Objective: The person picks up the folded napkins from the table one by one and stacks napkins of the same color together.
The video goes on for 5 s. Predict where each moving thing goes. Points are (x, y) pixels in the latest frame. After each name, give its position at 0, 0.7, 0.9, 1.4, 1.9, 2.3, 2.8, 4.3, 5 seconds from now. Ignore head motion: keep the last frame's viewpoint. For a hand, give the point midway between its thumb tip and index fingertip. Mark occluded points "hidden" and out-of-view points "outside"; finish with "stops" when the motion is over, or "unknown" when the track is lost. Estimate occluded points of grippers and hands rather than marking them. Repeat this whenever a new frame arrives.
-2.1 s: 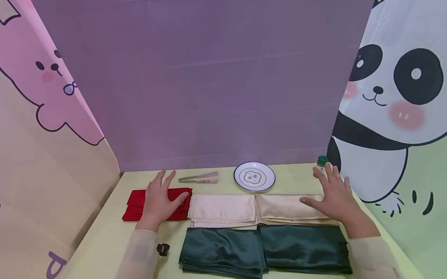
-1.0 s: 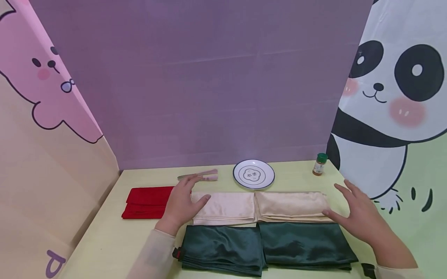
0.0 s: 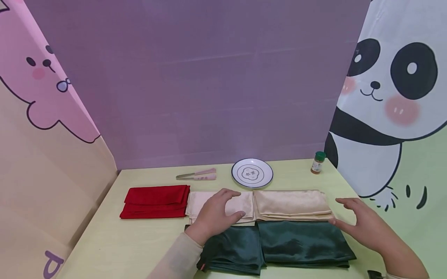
left hand: (250, 200) (262, 214) (264, 216) (268, 221) (269, 221) (272, 223) (272, 226) (276, 222) (273, 221)
right hand: (336, 208) (336, 218) (335, 222) (336, 226) (338, 228) (336, 230) (338, 232) (343, 229) (349, 219)

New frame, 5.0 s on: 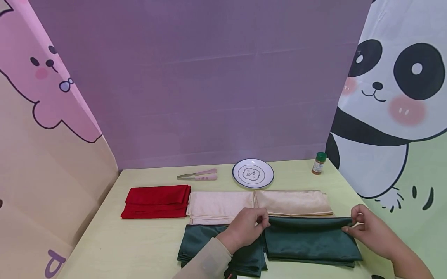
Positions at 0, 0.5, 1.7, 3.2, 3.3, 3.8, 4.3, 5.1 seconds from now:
dark green satin napkin: (312, 239) (312, 235) (308, 222) (272, 207) (269, 207) (256, 209) (241, 216) (227, 229)
left hand: (274, 221) (278, 220) (277, 213) (244, 196) (241, 196) (229, 199) (217, 204) (204, 216)
right hand: (350, 220) (347, 221) (344, 212) (310, 196) (307, 196) (293, 198) (280, 205) (267, 219)

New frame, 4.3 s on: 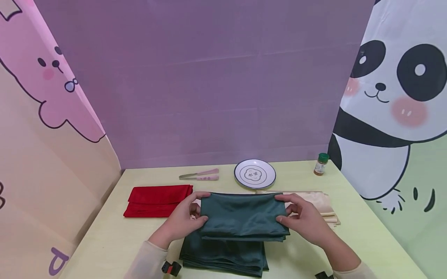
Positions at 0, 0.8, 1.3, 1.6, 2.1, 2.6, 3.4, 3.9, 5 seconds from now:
dark green satin napkin: (243, 216) (229, 229) (226, 239) (226, 241) stops
left hand: (219, 204) (206, 216) (204, 225) (204, 227) (204, 228) stops
right hand: (282, 206) (268, 219) (265, 229) (264, 231) (265, 235) stops

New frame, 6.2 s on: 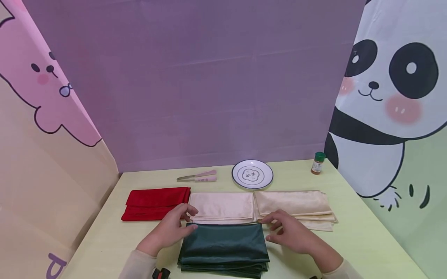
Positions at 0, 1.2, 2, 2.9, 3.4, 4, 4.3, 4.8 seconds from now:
left hand: (207, 217) (230, 193) (242, 188) (257, 189) (260, 192) (264, 193) (265, 194) (268, 193)
right hand: (271, 226) (297, 196) (310, 189) (324, 193) (326, 195) (330, 200) stops

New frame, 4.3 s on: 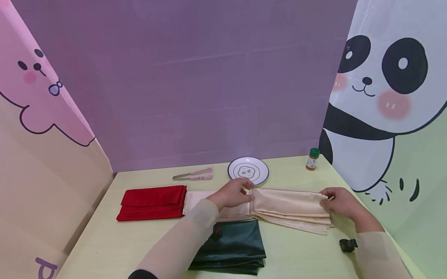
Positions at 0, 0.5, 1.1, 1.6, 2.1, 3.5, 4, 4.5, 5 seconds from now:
cream satin napkin: (291, 209) (294, 208) (295, 208) (296, 207) (297, 204) (296, 200) (293, 196) (289, 194) (285, 192)
left hand: (262, 191) (264, 190) (270, 191) (271, 196) (271, 196) (272, 194) (271, 189) (267, 185) (263, 183)
right hand: (325, 197) (327, 197) (328, 195) (329, 191) (336, 190) (330, 186) (326, 185) (322, 185) (318, 184)

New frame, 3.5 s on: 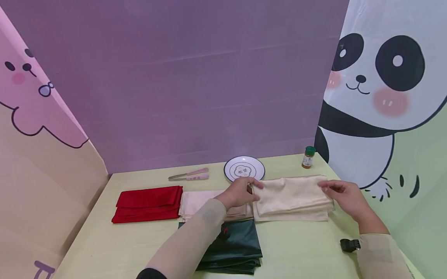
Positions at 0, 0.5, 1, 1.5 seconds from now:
cream satin napkin: (292, 198) (289, 195) (285, 193) (281, 191)
left hand: (268, 193) (267, 188) (263, 184) (259, 182)
right hand: (326, 184) (322, 183) (317, 184) (313, 183)

